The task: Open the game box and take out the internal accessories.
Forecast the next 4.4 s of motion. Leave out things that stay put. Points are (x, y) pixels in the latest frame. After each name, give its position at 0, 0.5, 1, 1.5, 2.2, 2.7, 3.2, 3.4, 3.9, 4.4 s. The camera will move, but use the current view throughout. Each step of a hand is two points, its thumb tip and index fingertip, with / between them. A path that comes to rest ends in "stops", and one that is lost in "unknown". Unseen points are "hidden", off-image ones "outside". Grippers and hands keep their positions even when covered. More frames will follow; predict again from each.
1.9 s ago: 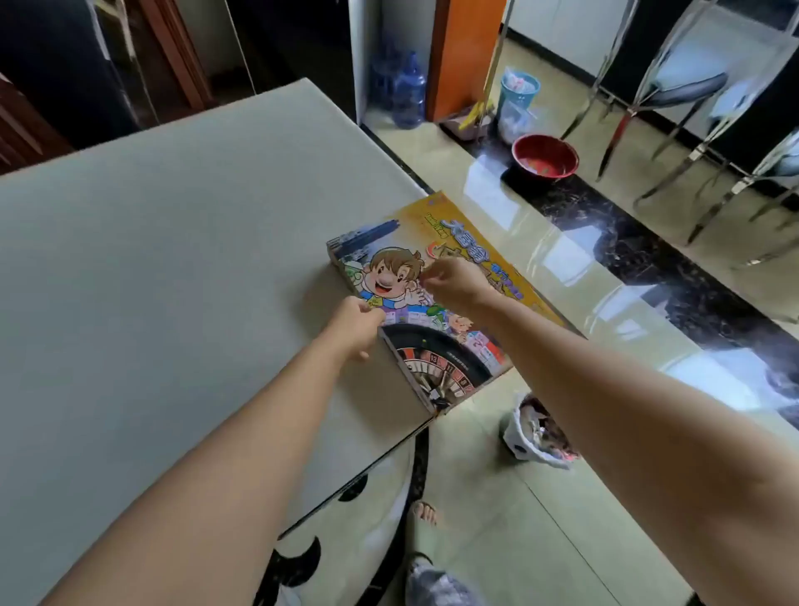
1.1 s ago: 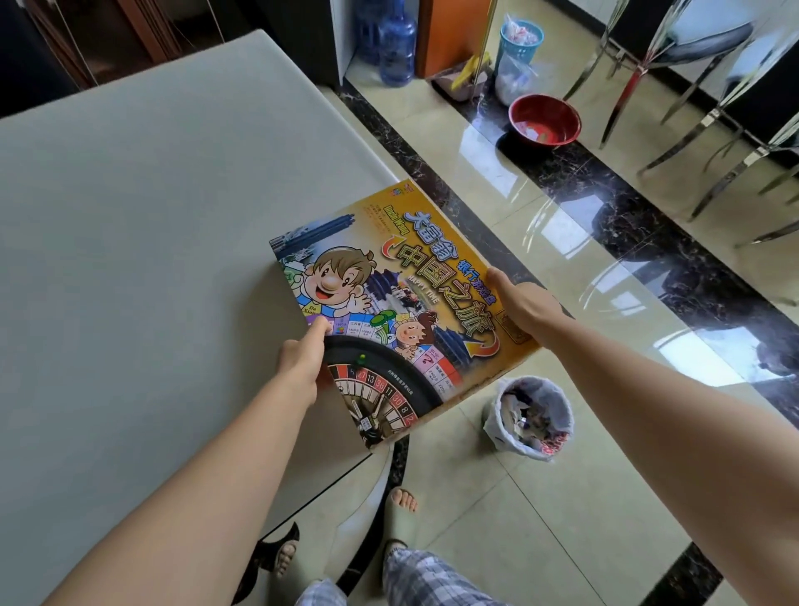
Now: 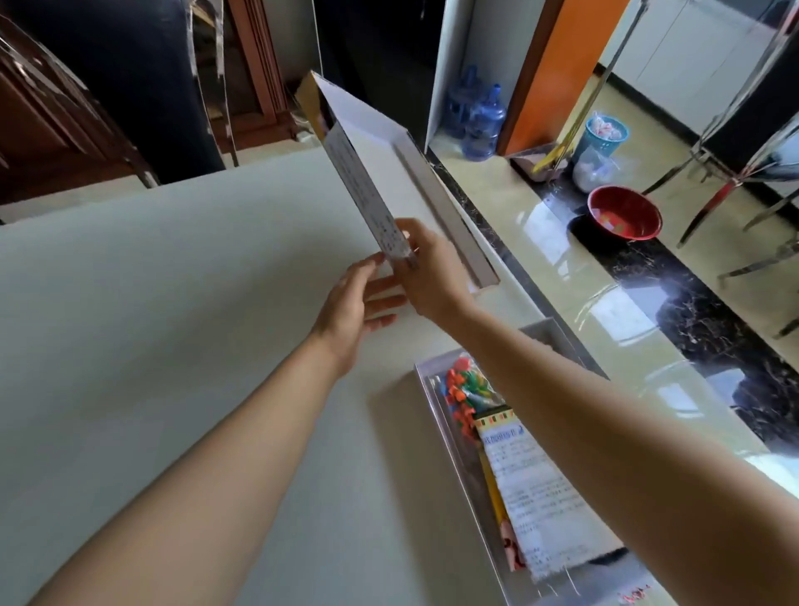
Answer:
yellow game box lid: (397, 187) (413, 238) (424, 244) stops
white instruction sheet: (539, 497) (539, 497) (539, 497) (537, 465) (407, 514) (418, 475) (372, 432) stops
folded colorful game board: (499, 512) (499, 512) (499, 512) (587, 464) (330, 585) (405, 560) (404, 585) stops
left hand: (373, 259)/(392, 258) (396, 285)/(407, 297) (501, 416)/(469, 396) (508, 452)/(510, 442) outside outside/(350, 598) (375, 495)/(377, 445) (384, 482)/(381, 435) (458, 410)/(454, 393) (469, 399)/(455, 380)
right hand: (403, 262)/(388, 224) (405, 293)/(401, 288) (539, 377)/(537, 369) (575, 444)/(576, 433) (450, 494)/(436, 477) (450, 445)/(439, 430) (390, 396)/(385, 388) (392, 401)/(386, 376) (546, 385)/(564, 358) (544, 373)/(561, 358)

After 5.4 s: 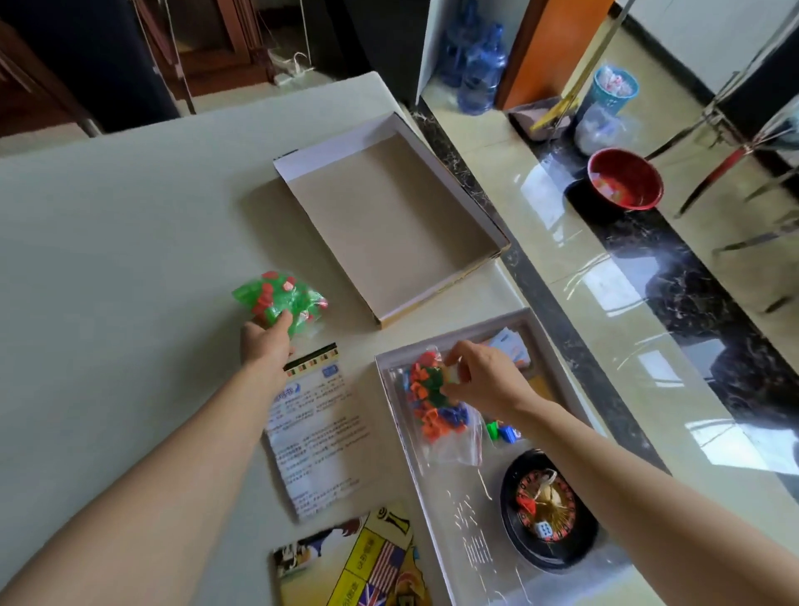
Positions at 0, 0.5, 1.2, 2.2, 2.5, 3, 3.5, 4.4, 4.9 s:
bag of multicolored pieces: (437, 400) (438, 413) (290, 334) (222, 345) stops
bunch of three character tokens: (502, 431) (502, 431) (502, 431) (502, 431) (509, 419) (514, 406) (461, 392) (197, 507) (197, 503)
left hand: (288, 310)/(280, 320) (344, 352)/(343, 326) (296, 344)/(292, 339) (415, 379)/(430, 370) (495, 422)/(503, 398) (524, 422)/(512, 376) (480, 405)/(468, 393) (195, 498)/(174, 533) (179, 503)/(152, 487)
right hand: (445, 384)/(448, 362) (418, 404)/(435, 362) (338, 318)/(340, 299) (480, 360)/(463, 350) (524, 422)/(505, 386) (520, 413)/(513, 396) (474, 385)/(471, 388) (218, 470)/(231, 464) (239, 472)/(235, 462)

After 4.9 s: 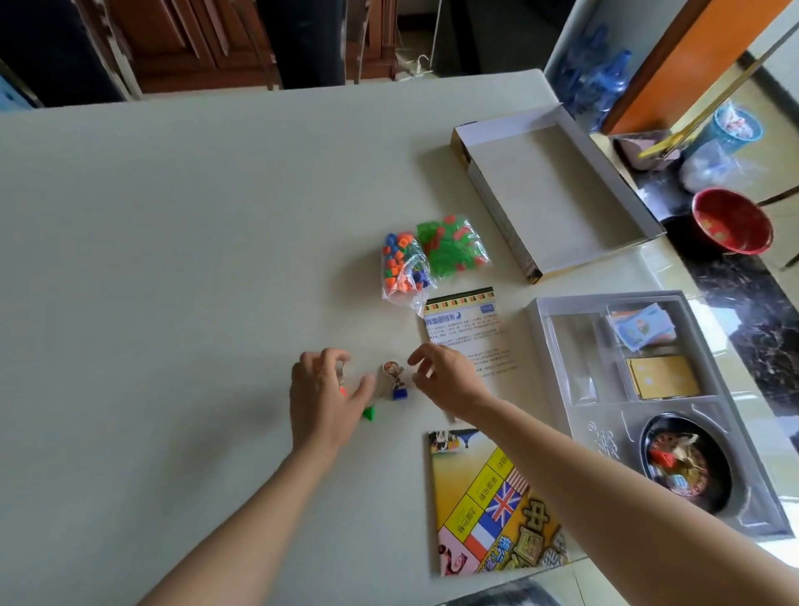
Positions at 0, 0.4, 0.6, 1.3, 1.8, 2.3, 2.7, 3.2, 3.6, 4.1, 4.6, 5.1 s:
character token with red base: (665, 455) (665, 455) (665, 455) (672, 452) (549, 357) (426, 401) stops
left hand: (369, 379)/(348, 362) (404, 375)/(402, 355) (500, 367)/(508, 357) (693, 469)/(666, 439) (551, 365)/(548, 369) (428, 404)/(419, 408) (555, 388)/(559, 383) (605, 403)/(600, 391) stops
right hand: (415, 368)/(409, 361) (526, 347)/(514, 344) (617, 360)/(603, 354) (699, 402)/(679, 381) (642, 360)/(626, 352) (582, 344)/(567, 346) (643, 357)/(628, 358) (663, 375)/(655, 341) (654, 381)/(643, 346) (654, 381)/(652, 351) (652, 382)/(641, 347) (645, 384)/(643, 345)

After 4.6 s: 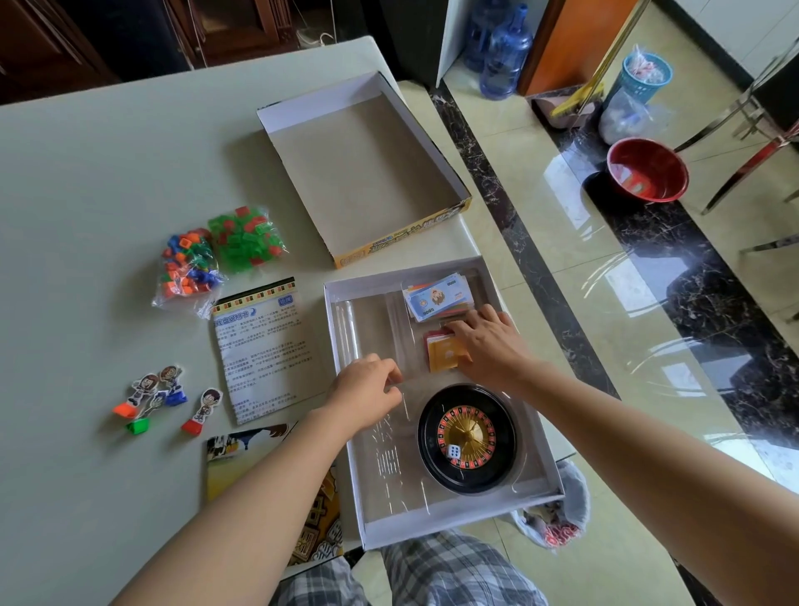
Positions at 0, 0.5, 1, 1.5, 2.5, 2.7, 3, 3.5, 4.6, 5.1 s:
stack of yellow cards: (446, 350) (445, 349) (445, 352) (449, 353) (339, 339) (231, 386) (109, 481) (106, 527) (120, 495) hidden
left hand: (395, 381)/(399, 373) (395, 382)/(399, 375) (394, 381)/(399, 373) (394, 382)/(400, 372) (332, 331)/(330, 333) (234, 376)/(234, 363) (124, 481)/(117, 482) (127, 544)/(124, 500) (412, 323)/(426, 292) (432, 308)/(435, 286)
right hand: (449, 355)/(444, 319) (443, 357)/(448, 317) (445, 354)/(446, 327) (444, 357)/(441, 322) (374, 348)/(372, 333) (291, 375)/(284, 362) (183, 455)/(184, 445) (178, 481)/(191, 468) (447, 335)/(442, 332) (433, 325)/(431, 309)

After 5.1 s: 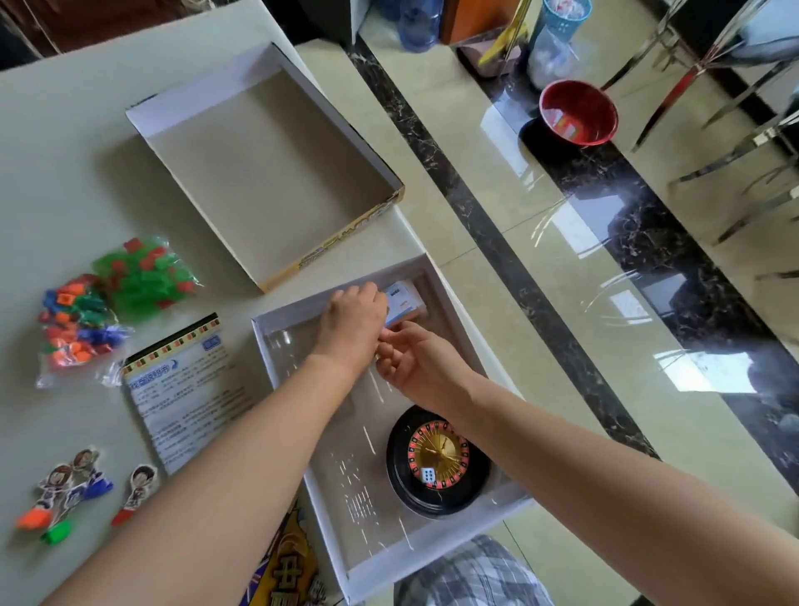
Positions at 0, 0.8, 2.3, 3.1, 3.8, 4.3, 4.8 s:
stack of play money: (397, 302) (401, 299) (403, 298) (404, 295) (398, 304) (325, 358) (113, 506)
left hand: (381, 322)/(380, 296) (381, 321)/(372, 311) (378, 298)/(379, 283) (380, 298)/(375, 286) (385, 301)/(373, 274) (317, 352)/(327, 354) (66, 518)/(82, 496)
right hand: (385, 345)/(379, 327) (401, 346)/(396, 329) (393, 336)/(382, 318) (406, 325)/(400, 317) (400, 304)/(396, 300) (320, 348)/(322, 341) (99, 498)/(106, 481)

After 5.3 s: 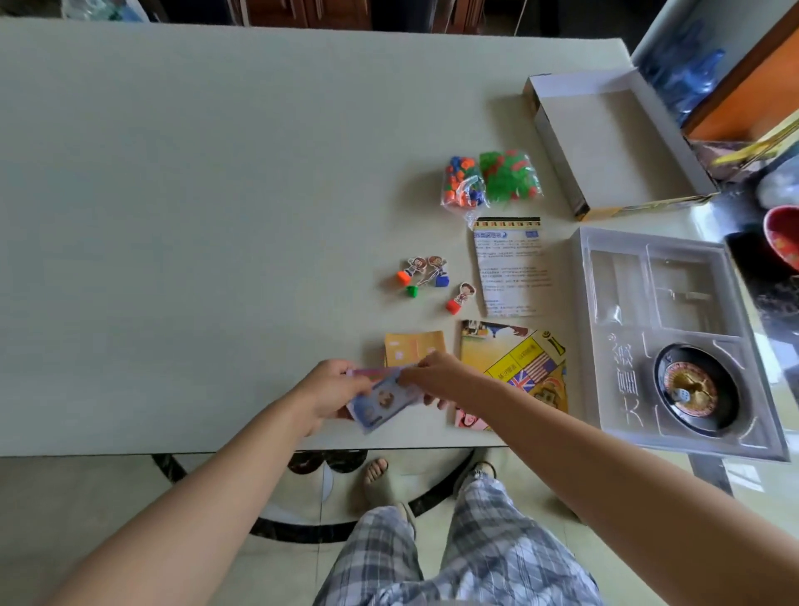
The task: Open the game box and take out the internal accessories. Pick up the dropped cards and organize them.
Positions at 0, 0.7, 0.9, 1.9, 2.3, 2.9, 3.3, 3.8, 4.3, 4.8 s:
stack of play money: (383, 397) (413, 396) (417, 400) (408, 409) (408, 409) (408, 409) (408, 409) hidden hidden hidden
white paper cards: hidden hidden hidden hidden (427, 451) (427, 451) (427, 451) (427, 451) (427, 451) (411, 450)
left hand: (372, 391)/(370, 386) (404, 403)/(396, 395) (404, 391)/(400, 393) (697, 400)/(676, 374) (676, 386)/(678, 373) (559, 415)/(569, 412) (409, 567)/(414, 556) (365, 567)/(365, 556) (370, 512)/(363, 501) (346, 514)/(324, 501)
right hand: (401, 376)/(408, 392) (420, 388)/(444, 369) (435, 368)/(447, 359) (709, 394)/(709, 382) (701, 390)/(704, 376) (613, 413)/(611, 419) (455, 564)/(449, 571) (415, 520)/(412, 520) (428, 473)/(437, 453) (416, 464)/(419, 446)

